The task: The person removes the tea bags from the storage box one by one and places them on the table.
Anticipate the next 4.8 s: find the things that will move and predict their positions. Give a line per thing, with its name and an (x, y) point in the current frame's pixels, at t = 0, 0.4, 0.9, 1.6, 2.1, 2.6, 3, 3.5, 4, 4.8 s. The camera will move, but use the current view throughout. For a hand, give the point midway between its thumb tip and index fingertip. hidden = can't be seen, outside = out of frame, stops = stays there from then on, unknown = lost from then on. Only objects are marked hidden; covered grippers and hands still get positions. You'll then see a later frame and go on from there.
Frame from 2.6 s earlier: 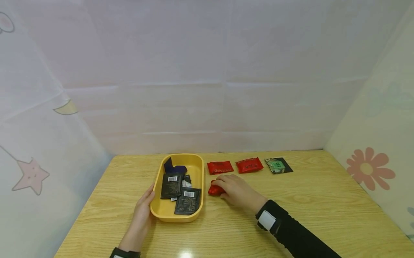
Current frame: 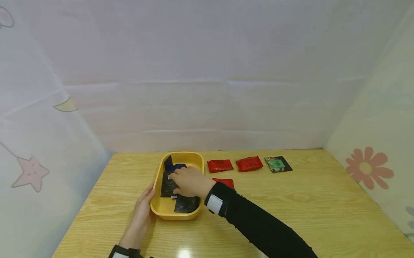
black tea bag with barcode: (169, 186) (169, 186) (165, 188) (163, 192) (163, 194) (163, 195) (165, 195) (169, 189) (179, 187) hidden

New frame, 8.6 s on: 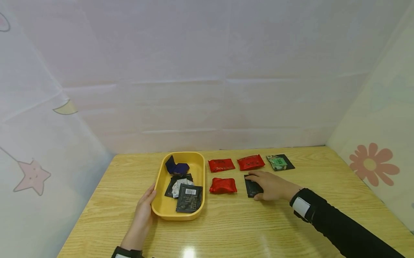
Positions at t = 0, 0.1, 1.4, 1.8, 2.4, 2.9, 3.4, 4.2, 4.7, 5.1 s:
right hand: (254, 189) (253, 188) (212, 175) (197, 176) (183, 171) (180, 170) (176, 168) (183, 175) stops

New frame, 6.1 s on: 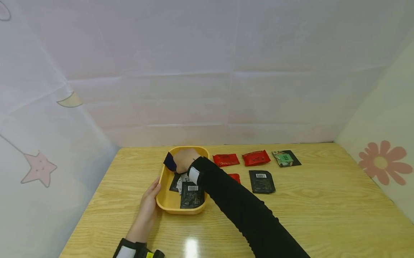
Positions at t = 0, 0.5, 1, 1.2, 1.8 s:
dark blue tea bag: (171, 163) (174, 170) (175, 180) (177, 183) hidden
right hand: (184, 171) (188, 176) (185, 182) (185, 185) unknown

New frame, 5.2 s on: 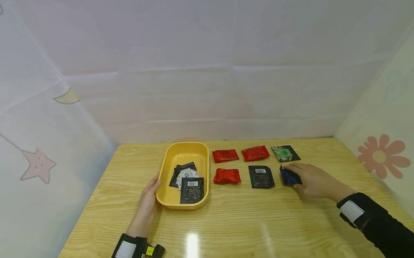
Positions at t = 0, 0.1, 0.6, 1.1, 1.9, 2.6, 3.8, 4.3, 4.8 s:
right hand: (294, 177) (295, 178) (296, 177) (296, 177) (282, 172) (256, 176) (218, 173) (202, 172) (193, 183)

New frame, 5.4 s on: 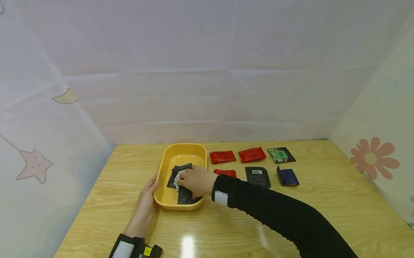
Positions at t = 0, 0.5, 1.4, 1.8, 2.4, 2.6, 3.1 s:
right hand: (188, 193) (186, 193) (184, 191) (184, 186) (188, 184) (188, 184) unknown

